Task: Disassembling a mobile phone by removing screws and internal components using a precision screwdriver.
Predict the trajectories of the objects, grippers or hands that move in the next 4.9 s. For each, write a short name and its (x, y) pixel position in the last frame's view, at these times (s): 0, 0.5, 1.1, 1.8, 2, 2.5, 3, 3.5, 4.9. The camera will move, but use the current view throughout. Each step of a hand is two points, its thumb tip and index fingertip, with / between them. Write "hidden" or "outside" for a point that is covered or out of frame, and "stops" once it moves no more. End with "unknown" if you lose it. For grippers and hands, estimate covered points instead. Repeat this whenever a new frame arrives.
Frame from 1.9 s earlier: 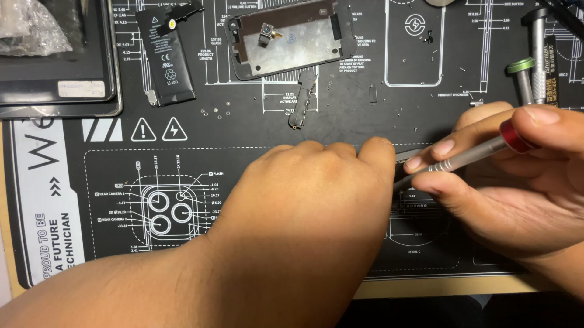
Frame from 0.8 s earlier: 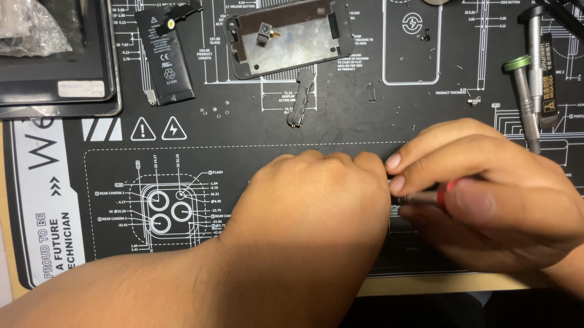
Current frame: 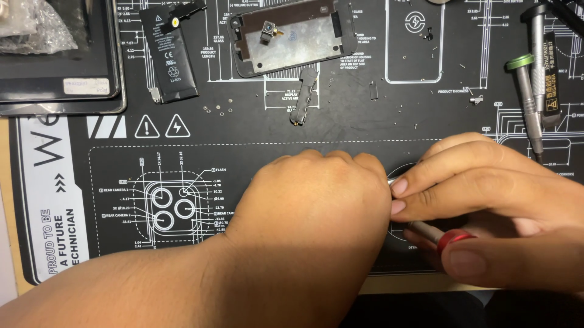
silver precision screwdriver with red cap: (426, 231) (428, 228) (432, 238) (430, 241) (425, 230) (428, 211) (438, 209) (517, 178) (512, 85)
opened phone chassis: (392, 193) (396, 193) (398, 193) (398, 193) (396, 193) (392, 183) (390, 181) (393, 174) (331, 173)
left hand: (337, 271)/(355, 203) (344, 242)/(349, 204) (343, 242)/(351, 208) (342, 242)/(349, 209) (346, 236)/(351, 205) (320, 263)/(347, 207) (311, 268)/(344, 207) (310, 259)/(347, 192) (263, 201)/(296, 160)
right hand: (449, 260)/(401, 212) (435, 255)/(421, 209) (442, 262)/(416, 211) (439, 269)/(419, 215) (443, 256)/(417, 208) (457, 219)/(398, 197) (412, 216)/(407, 193) (525, 181)/(492, 160) (524, 74)/outside

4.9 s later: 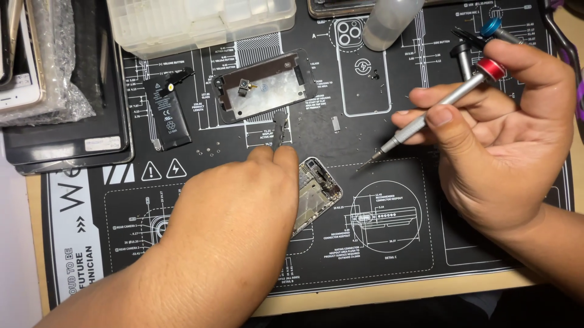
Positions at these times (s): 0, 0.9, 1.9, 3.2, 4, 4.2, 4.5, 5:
silver precision screwdriver with red cap: (431, 115) (453, 125) (532, 255) (524, 243) (524, 228) (516, 221) (515, 207) (458, 163)
opened phone chassis: (306, 196) hidden hidden hidden hidden hidden (337, 199) (337, 199)
left hand: (248, 225)/(274, 188) (364, 182)/(356, 170) (428, 220)/(428, 203) (423, 216)/(419, 206) (423, 209)/(416, 196) (411, 189)/(405, 183) (355, 143)/(348, 144) (336, 158)/(320, 175)
right hand: (437, 106)/(495, 57) (456, 106)/(535, 67) (509, 232)/(556, 274) outside/(548, 237) outside/(576, 230) (572, 233)/(561, 216) (574, 224)/(578, 207) (434, 168)/(499, 140)

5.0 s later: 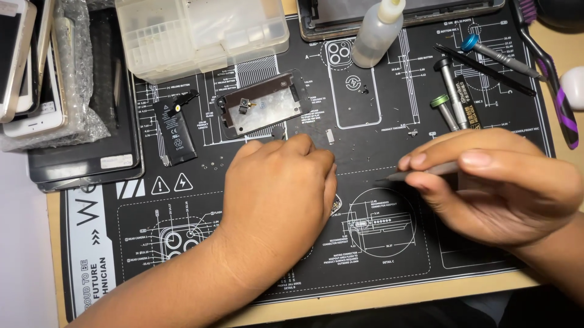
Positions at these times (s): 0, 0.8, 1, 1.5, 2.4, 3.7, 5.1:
silver precision screwdriver with red cap: (438, 169) (415, 157) (408, 144) (402, 132) (408, 131) (405, 129) (414, 130)
opened phone chassis: (332, 206) (334, 206) (333, 205) (332, 205) (335, 205) (290, 218) (307, 208)
left hand: (330, 168)/(316, 184) (334, 164)/(320, 178) (329, 161)/(315, 173) (323, 157)/(307, 169) (330, 165)/(315, 172) (359, 200)/(341, 203) (303, 243)/(274, 201)
right hand: (419, 174)/(469, 147) (400, 169)/(435, 132) (407, 143)/(436, 97) (401, 122)/(423, 80) (398, 126)/(427, 80) (395, 117)/(425, 76) (406, 122)/(444, 76)

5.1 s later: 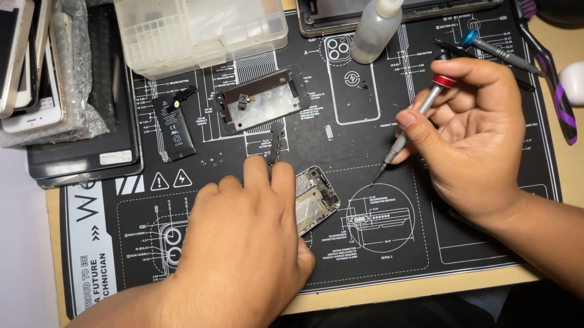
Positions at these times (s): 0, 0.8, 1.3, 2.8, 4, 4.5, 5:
silver precision screwdriver with red cap: (412, 126) (440, 112) (439, 164) (389, 208) (359, 222) (360, 229) (363, 234)
opened phone chassis: (306, 204) (321, 201) (335, 192) (341, 194) (349, 196) (350, 199) (353, 193)
left hand: (302, 239)/(274, 198) (297, 240)/(304, 196) (304, 221)/(331, 167) (308, 223)/(322, 195) (335, 214)/(348, 145) (337, 220)/(346, 155) (339, 225)/(345, 147)
right hand: (405, 118)/(442, 71) (437, 92)/(494, 54) (426, 165)/(496, 126) (408, 224)/(383, 207) (355, 247)/(354, 218) (367, 247)/(353, 237) (372, 244)/(358, 257)

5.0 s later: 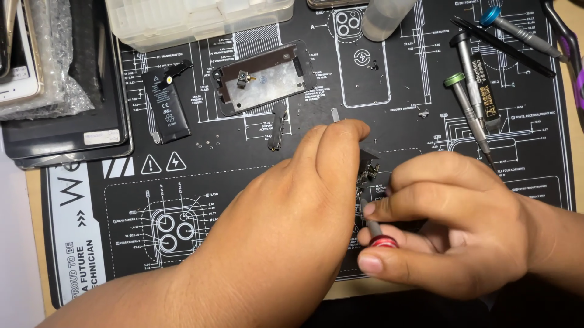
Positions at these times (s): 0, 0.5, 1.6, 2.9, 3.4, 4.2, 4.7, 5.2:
silver precision screwdriver with red cap: (374, 228) (372, 235) (372, 234) (379, 241) (388, 231) (389, 224) (392, 231) (399, 211)
left hand: (347, 217)/(358, 132) (335, 208)/(359, 131) (338, 217)/(360, 134) (363, 204)/(377, 145) (366, 190)/(390, 106) (372, 190)/(397, 100) (368, 191)/(396, 101) (351, 175)/(381, 93)
right hand: (383, 238)/(369, 252) (387, 244)/(366, 260) (365, 264)/(378, 249) (372, 259)/(370, 228) (387, 244)/(378, 226) (389, 246)/(377, 196) (395, 255)/(382, 208) (409, 239)/(384, 201)

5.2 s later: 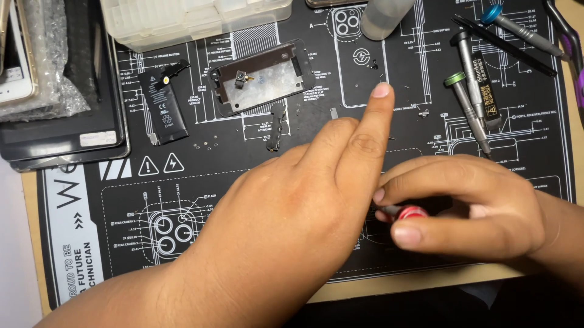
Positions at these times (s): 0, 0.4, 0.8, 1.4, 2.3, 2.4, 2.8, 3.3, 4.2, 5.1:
silver precision screwdriver with red cap: (398, 211) (409, 187) (434, 136) (441, 127) (439, 134) (435, 137) (431, 133) (432, 115) (470, 118) (515, 179)
opened phone chassis: hidden (371, 177) (357, 174) (342, 171) (356, 175) (358, 172) (359, 168) (355, 175) (349, 174) (396, 187)
left hand: (349, 176)/(379, 92) (329, 174)/(374, 92) (336, 175)/(382, 99) (321, 214)/(330, 134) (319, 208)/(320, 145) (333, 217)/(324, 144) (353, 233)/(324, 149) (326, 222)/(319, 150) (293, 206)/(317, 172) (367, 206)/(410, 156)
right hand: (408, 240)/(383, 201) (405, 193)/(432, 179) (417, 161)/(476, 86) (420, 143)/(485, 67) (413, 151)/(478, 78) (414, 153)/(475, 81) (410, 146)/(468, 77) (410, 128)/(470, 60) (443, 118)/(496, 68) (483, 197)/(502, 157)

